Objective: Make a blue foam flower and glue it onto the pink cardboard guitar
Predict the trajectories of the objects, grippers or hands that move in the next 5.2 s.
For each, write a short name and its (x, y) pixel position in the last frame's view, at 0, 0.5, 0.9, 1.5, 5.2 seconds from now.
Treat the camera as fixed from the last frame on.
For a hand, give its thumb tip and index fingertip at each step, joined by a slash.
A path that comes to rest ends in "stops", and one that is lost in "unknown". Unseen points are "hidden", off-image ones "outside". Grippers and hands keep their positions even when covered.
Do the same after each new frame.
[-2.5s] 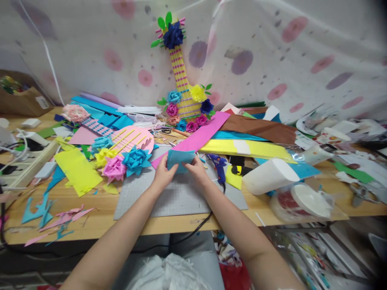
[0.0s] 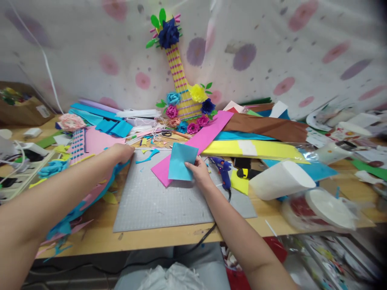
light blue foam rectangle: (183, 162) (182, 162) (188, 150) (165, 163) (145, 162)
bright blue folded sheet: (124, 164) (123, 162) (157, 151) hidden hidden
light pink square sheet: (103, 140) (103, 140) (103, 140) (103, 140) (126, 111)
left hand: (130, 157)/(132, 153) (126, 155)/(127, 153) (154, 142)/(151, 136) unknown
right hand: (184, 163)/(187, 156) (184, 163)/(186, 157) (188, 155)/(190, 149) (170, 164)/(167, 154) (150, 107)/(148, 102)

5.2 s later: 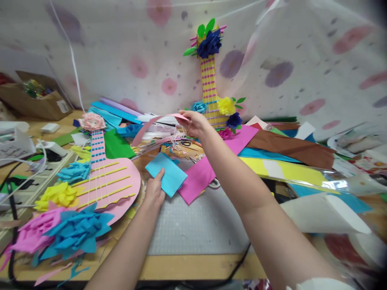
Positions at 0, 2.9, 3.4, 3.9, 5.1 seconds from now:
light blue foam rectangle: (166, 173) (153, 169) (157, 171) (161, 168) (161, 162)
light pink square sheet: (160, 120) (308, 152) stops
green folded crepe paper: (117, 145) (116, 144) (146, 118) (147, 125) (148, 125)
left hand: (164, 169)/(163, 167) (156, 166)/(153, 163) (155, 167)/(153, 165) (160, 165)/(158, 162) (163, 164)/(160, 162)
right hand: (181, 117)/(181, 111) (128, 140)/(129, 139) (160, 118)/(161, 116) (158, 133)/(163, 127) (174, 162)/(177, 155)

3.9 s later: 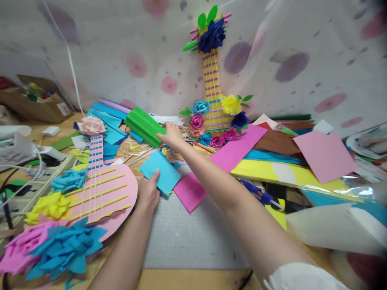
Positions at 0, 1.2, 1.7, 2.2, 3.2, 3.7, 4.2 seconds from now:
light blue foam rectangle: (160, 172) (160, 166) (147, 159) (134, 153) stops
long magenta crepe paper strip: (224, 160) (224, 160) (224, 160) (224, 160) (224, 167) (219, 166) (220, 164)
right hand: (157, 135)/(163, 128) (173, 166)/(177, 158) (206, 176)/(208, 169) (213, 182)/(212, 177) (213, 187)/(215, 181) (218, 183)/(219, 182) (219, 179)/(217, 171)

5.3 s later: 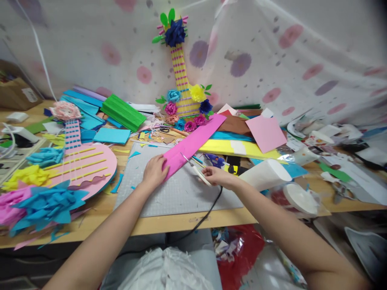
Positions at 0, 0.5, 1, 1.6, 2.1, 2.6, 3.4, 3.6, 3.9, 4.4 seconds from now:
white-handled scissors: (196, 169) (193, 170) (195, 167) (197, 176) (185, 173) (179, 176) (174, 177) stops
left hand: (168, 165)/(166, 160) (172, 166)/(168, 160) (167, 161)/(167, 158) (163, 161)/(163, 155) (157, 160)/(157, 152) (153, 159)/(155, 149) (157, 172)/(152, 160) (156, 171)/(152, 160) (156, 176)/(155, 168) (153, 175)/(157, 174)
right hand: (198, 181)/(201, 177) (187, 173)/(195, 178) (189, 171)/(195, 176) (194, 176)/(201, 189) (181, 173)/(189, 187) (173, 174)/(181, 190) (169, 180)/(178, 192) (168, 178)/(180, 191) (168, 180)/(180, 189) (169, 182)/(180, 189)

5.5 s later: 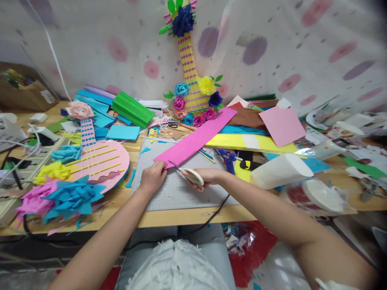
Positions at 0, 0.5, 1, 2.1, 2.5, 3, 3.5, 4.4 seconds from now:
white-handled scissors: (186, 173) (181, 168) (182, 171) (181, 169) (177, 169) (177, 169) (176, 166) (199, 173)
left hand: (164, 169)/(166, 168) (164, 170)/(166, 168) (164, 171)/(166, 169) (159, 166)/(160, 165) (160, 168)/(162, 168) (160, 168)/(162, 168) (160, 169)/(161, 169) (151, 156)/(146, 152)
right hand: (179, 172)/(191, 184) (176, 167)/(186, 182) (176, 174)/(188, 181) (177, 168)/(186, 184) (172, 167)/(181, 182) (172, 173)/(184, 179) (170, 166)/(180, 177) (203, 179)/(205, 175)

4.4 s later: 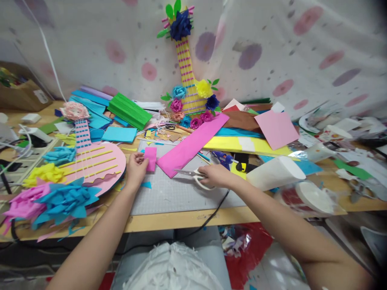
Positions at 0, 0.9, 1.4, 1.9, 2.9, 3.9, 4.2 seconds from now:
long magenta crepe paper strip: (192, 143) (190, 143) (213, 125) (236, 107) (239, 111) stops
small magenta crepe paper piece: (150, 159) (149, 158) (150, 158) (151, 157) (151, 157) (162, 156) (159, 153)
long yellow crepe paper pack: (248, 144) (248, 144) (248, 144) (248, 144) (226, 141) (244, 143) (244, 143)
left hand: (148, 158)/(142, 154) (147, 158)/(140, 154) (147, 158)/(141, 154) (148, 157)/(141, 153) (149, 157)/(143, 153) (165, 152)/(162, 153) (159, 150)/(161, 150)
right hand: (200, 181)/(201, 178) (194, 142)/(201, 139) unknown

